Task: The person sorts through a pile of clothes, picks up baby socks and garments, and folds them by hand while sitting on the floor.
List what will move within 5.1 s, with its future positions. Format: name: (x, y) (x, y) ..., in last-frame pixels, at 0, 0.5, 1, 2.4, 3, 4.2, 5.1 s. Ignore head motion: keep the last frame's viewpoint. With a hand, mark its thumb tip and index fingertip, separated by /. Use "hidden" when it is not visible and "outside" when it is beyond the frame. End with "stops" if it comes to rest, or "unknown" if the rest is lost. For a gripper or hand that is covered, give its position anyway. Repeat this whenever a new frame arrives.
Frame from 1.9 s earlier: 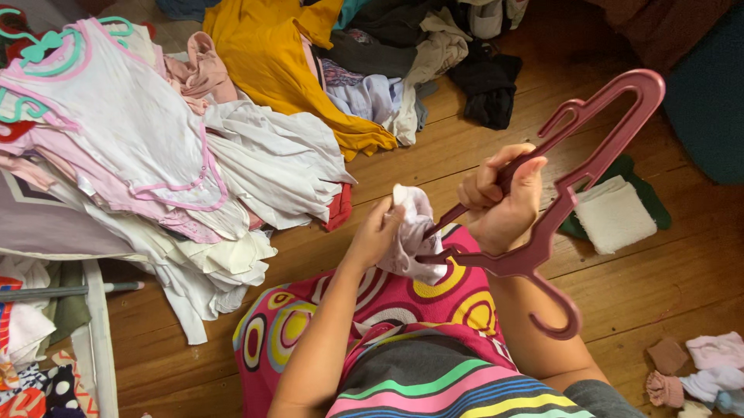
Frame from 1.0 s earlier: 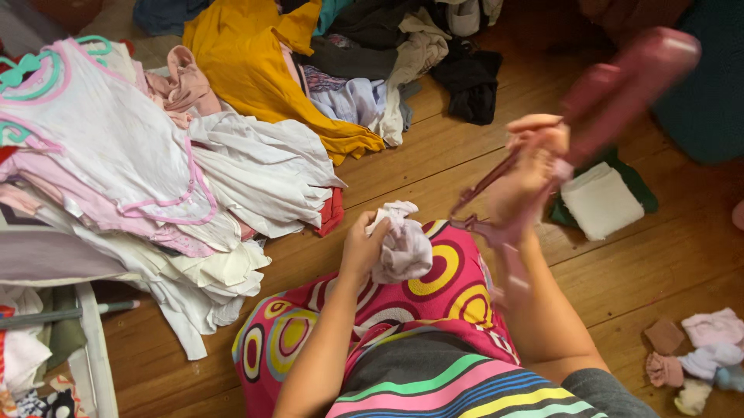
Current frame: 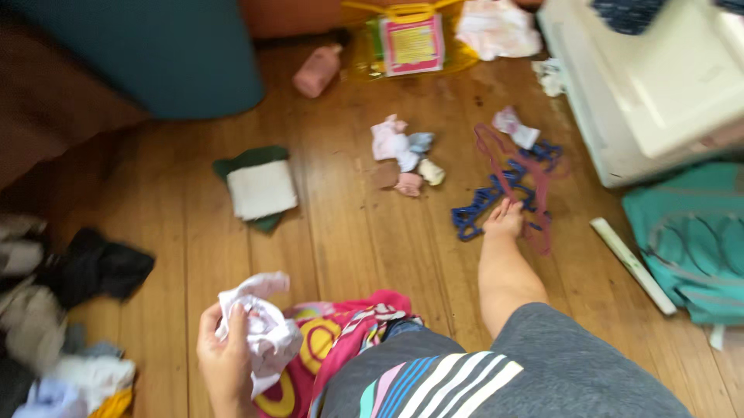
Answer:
dark pink plastic hanger: (524, 183) (506, 199) stops
pale pink printed baby garment: (263, 333) (262, 330) outside outside outside outside outside
left hand: (237, 308)/(236, 301) (236, 309)/(237, 303) outside outside outside outside outside
right hand: (526, 194)/(522, 189) (467, 176)/(458, 179) outside outside outside outside outside

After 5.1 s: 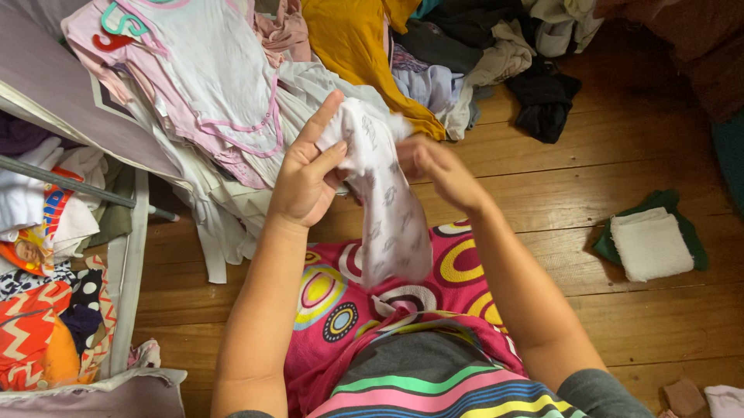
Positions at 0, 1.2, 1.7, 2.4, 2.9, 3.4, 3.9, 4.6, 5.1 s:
pale pink printed baby garment: (381, 192) (394, 161) (498, 110) (457, 257) (449, 263) (448, 253) (460, 250) stops
left hand: (345, 148)/(340, 97) (289, 126)/(308, 94) (376, 102)/(394, 83) (396, 221)/(390, 225) (425, 213)/(424, 230) (415, 222)/(419, 231) (421, 200)/(426, 196) (415, 201)/(417, 200) (424, 207)/(417, 199)
right hand: (417, 151)/(394, 152) (456, 150)/(448, 144) (613, 101)/(628, 98) (530, 256)/(533, 255) (453, 224)/(462, 206) (462, 269)/(460, 255) (420, 243)/(425, 228) (436, 232)/(439, 229) (435, 231)/(438, 228)

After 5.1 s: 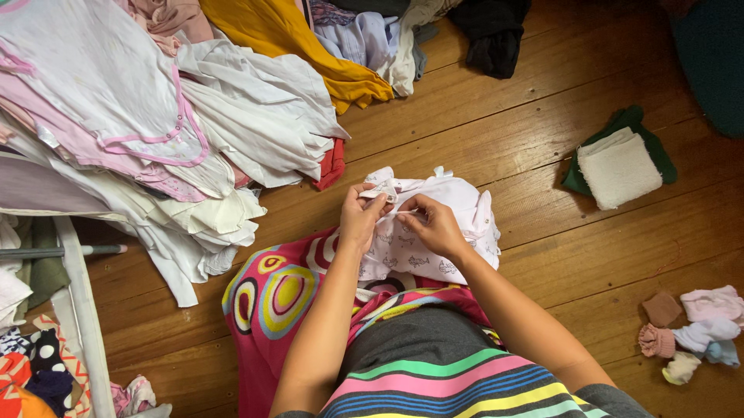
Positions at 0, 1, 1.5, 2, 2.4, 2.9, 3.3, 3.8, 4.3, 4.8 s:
left hand: (382, 194)/(374, 185) (384, 198)/(378, 182) (389, 209)/(384, 180) (406, 204)/(399, 192) (414, 207)/(402, 183) (416, 209)/(407, 188) (414, 222)/(416, 200) (412, 223)/(418, 201) (423, 203)/(417, 187) (402, 203)/(405, 186)
right hand: (399, 219)/(402, 215) (400, 215)/(409, 213) (432, 223)/(432, 219) (434, 212)/(437, 208) (428, 207)/(428, 204) (427, 205)/(430, 200) (425, 209)/(440, 209) (424, 213)/(435, 212) (421, 216)/(439, 214) (483, 204)/(484, 194)

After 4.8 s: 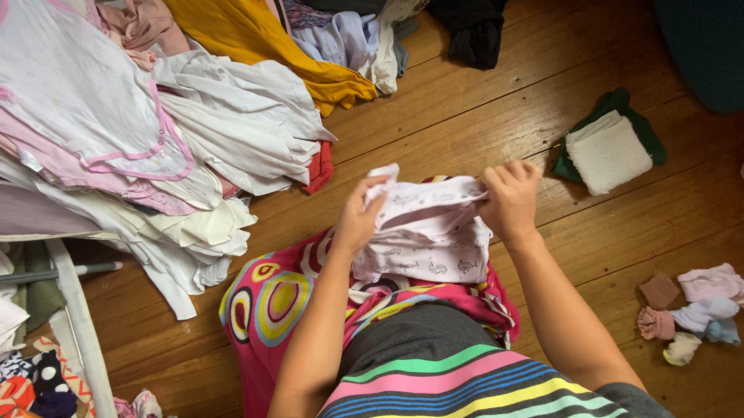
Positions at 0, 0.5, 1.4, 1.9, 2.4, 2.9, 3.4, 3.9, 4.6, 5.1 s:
left hand: (392, 200)/(394, 183) (410, 207)/(400, 178) (417, 203)/(399, 168) (419, 204)/(407, 171) (402, 200)/(388, 178) (456, 209)/(452, 196) (449, 216)/(452, 211) (451, 219)/(447, 214) (451, 213)/(450, 206) (465, 205)/(464, 196)
right hand: (473, 195)/(474, 185) (430, 231)/(434, 221) (432, 207)/(437, 200) (430, 210)/(436, 202) (455, 218)/(460, 214) (467, 222)/(469, 218) (461, 210)/(463, 209) (458, 214)/(463, 215) (460, 210)/(468, 210) (484, 244)/(478, 232)

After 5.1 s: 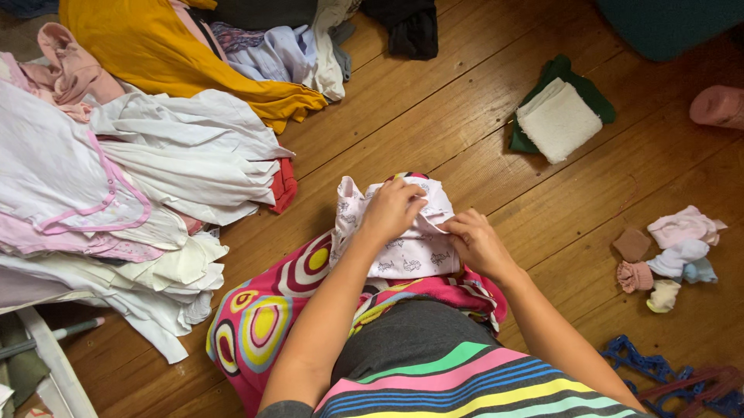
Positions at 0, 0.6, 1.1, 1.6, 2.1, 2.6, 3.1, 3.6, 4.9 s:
pale pink printed baby garment: (396, 230) (398, 229) (402, 230) (400, 229) (392, 232) (390, 222) (343, 143) (362, 194) (383, 228)
left hand: (425, 203)/(423, 194) (433, 212)/(442, 206) (437, 201)/(434, 199) (437, 204)/(435, 201) (344, 187)/(327, 192) (291, 172)/(292, 161) (191, 153)/(211, 135) (254, 237)/(267, 219) (337, 270)/(320, 248)
right hand: (450, 237)/(441, 227) (451, 210)/(452, 212) (445, 208)/(449, 207) (445, 210)/(453, 206) (446, 191)/(437, 175) (438, 173)/(453, 157) (453, 113)/(456, 108) (487, 185)/(487, 171) (451, 241)/(445, 228)

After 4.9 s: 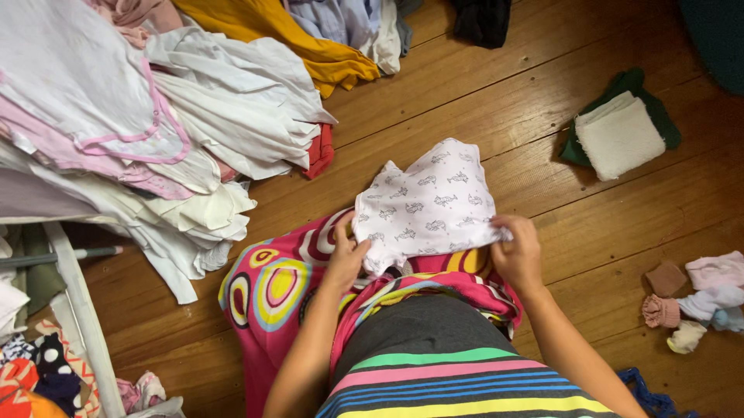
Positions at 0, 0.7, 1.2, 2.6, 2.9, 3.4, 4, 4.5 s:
pale pink printed baby garment: (424, 209) (433, 210) (433, 204) (430, 212) (435, 211) (418, 220) (448, 224) (404, 236)
left hand: (369, 242)/(355, 217) (366, 242)/(366, 238) (373, 233)/(368, 228) (369, 205)/(362, 212) (379, 210)/(388, 207) (353, 226)/(354, 203) (340, 192)/(367, 185) (282, 219)/(342, 212)
right hand: (493, 236)/(491, 221) (512, 247)/(513, 240) (504, 212)/(502, 209) (441, 210)/(444, 191) (391, 236)/(407, 190) (374, 257)/(387, 196) (423, 249)/(426, 219) (465, 275)/(459, 248)

